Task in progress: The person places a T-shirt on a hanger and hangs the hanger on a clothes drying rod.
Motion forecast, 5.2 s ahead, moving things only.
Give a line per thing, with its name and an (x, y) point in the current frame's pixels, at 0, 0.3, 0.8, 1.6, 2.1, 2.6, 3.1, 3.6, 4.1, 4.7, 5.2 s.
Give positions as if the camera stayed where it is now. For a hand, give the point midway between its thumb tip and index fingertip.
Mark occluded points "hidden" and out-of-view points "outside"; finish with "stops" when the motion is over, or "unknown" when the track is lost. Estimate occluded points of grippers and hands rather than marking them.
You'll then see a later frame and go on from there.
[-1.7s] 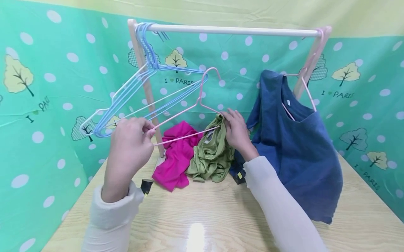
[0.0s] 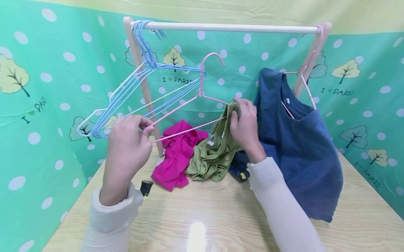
pink wire hanger: (199, 103) (195, 103) (196, 106) (201, 105) (198, 106) (200, 109) (198, 108) (191, 108) (204, 112) (207, 113) (210, 114)
left hand: (147, 129) (142, 127) (143, 130) (149, 131) (143, 128) (145, 129) (144, 130) (134, 129) (146, 131) (149, 131) (154, 133)
right hand: (232, 104) (233, 108) (231, 108) (230, 109) (228, 110) (225, 119) (240, 112) (238, 116) (232, 118) stops

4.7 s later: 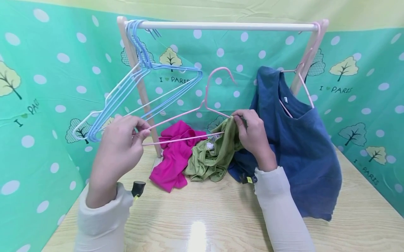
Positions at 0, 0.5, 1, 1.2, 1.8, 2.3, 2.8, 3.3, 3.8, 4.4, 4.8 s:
pink wire hanger: (203, 113) (207, 114) (211, 115) (215, 115) (221, 117) (223, 115) (231, 110) (237, 108) (244, 106) stops
olive green T-shirt: (213, 154) (213, 154) (214, 153) (214, 154) (214, 154) (216, 153) (220, 150) (219, 149) (213, 148) (205, 144) (200, 143)
left hand: (145, 132) (150, 134) (156, 135) (160, 136) (169, 138) (204, 153) (208, 154) (210, 171) (188, 153) (170, 139) (163, 127)
right hand: (232, 116) (229, 117) (226, 114) (225, 114) (221, 115) (225, 113) (231, 111) (237, 109) (245, 106) stops

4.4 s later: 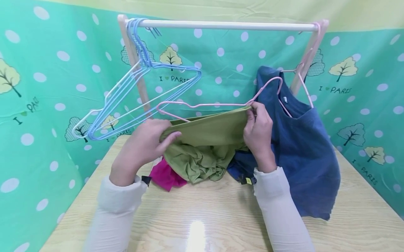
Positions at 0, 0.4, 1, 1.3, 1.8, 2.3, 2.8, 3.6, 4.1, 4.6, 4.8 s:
pink wire hanger: (246, 106) (246, 107) (241, 110) (230, 115) (239, 108) (245, 107) (234, 109) (232, 111) stops
olive green T-shirt: (205, 143) (199, 142) (196, 142) (193, 149) (193, 139) (186, 137) (190, 145) (196, 151) stops
left hand: (170, 138) (163, 126) (157, 123) (163, 127) (153, 123) (123, 108) (151, 127) (163, 116) (172, 117) (159, 116) (165, 118)
right hand: (248, 106) (247, 107) (243, 111) (232, 115) (240, 111) (245, 109) (236, 111) (233, 112) stops

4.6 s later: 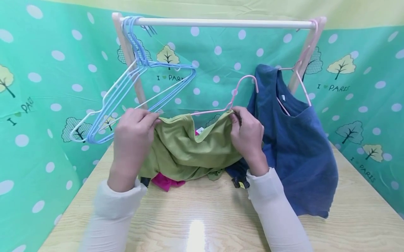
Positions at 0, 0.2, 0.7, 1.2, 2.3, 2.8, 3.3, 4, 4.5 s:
pink wire hanger: (229, 110) (228, 110) (214, 115) (209, 111) (184, 95) (182, 94) (180, 93) (175, 90) (181, 93)
olive green T-shirt: (191, 150) (193, 150) (193, 153) (191, 153) (188, 147) (192, 141) (192, 141) (187, 138) (189, 142)
left hand: (156, 116) (162, 118) (169, 121) (162, 118) (138, 112) (135, 112) (133, 112) (131, 113) (134, 112)
right hand: (230, 111) (228, 111) (216, 116) (216, 118) (240, 115) (243, 113) (247, 109) (229, 115) (240, 106)

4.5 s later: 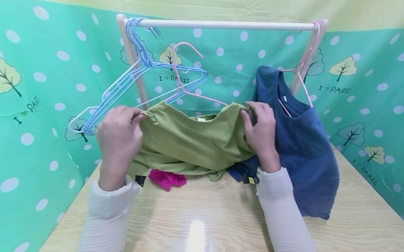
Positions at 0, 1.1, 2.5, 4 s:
pink wire hanger: (183, 94) (207, 97) (180, 108) (173, 103)
left hand: (137, 112) (141, 126) (150, 119) (138, 115)
right hand: (242, 107) (238, 111) (233, 121) (233, 115)

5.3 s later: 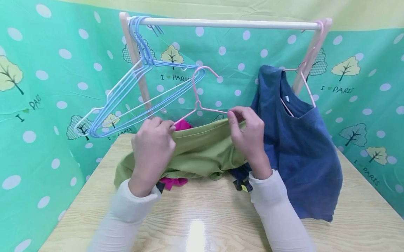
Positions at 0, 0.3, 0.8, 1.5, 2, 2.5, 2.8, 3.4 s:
pink wire hanger: (198, 110) (207, 116) (214, 119) (214, 120) (217, 106) (228, 81) (241, 67) (273, 53)
olive green T-shirt: (197, 152) (199, 154) (203, 158) (200, 157) (197, 155) (206, 144) (217, 142) (245, 139)
left hand: (168, 126) (179, 131) (186, 137) (170, 128) (117, 109) (107, 109) stops
right hand: (227, 112) (210, 121) (202, 122) (206, 123) (209, 109) (221, 83) (234, 69) (266, 55)

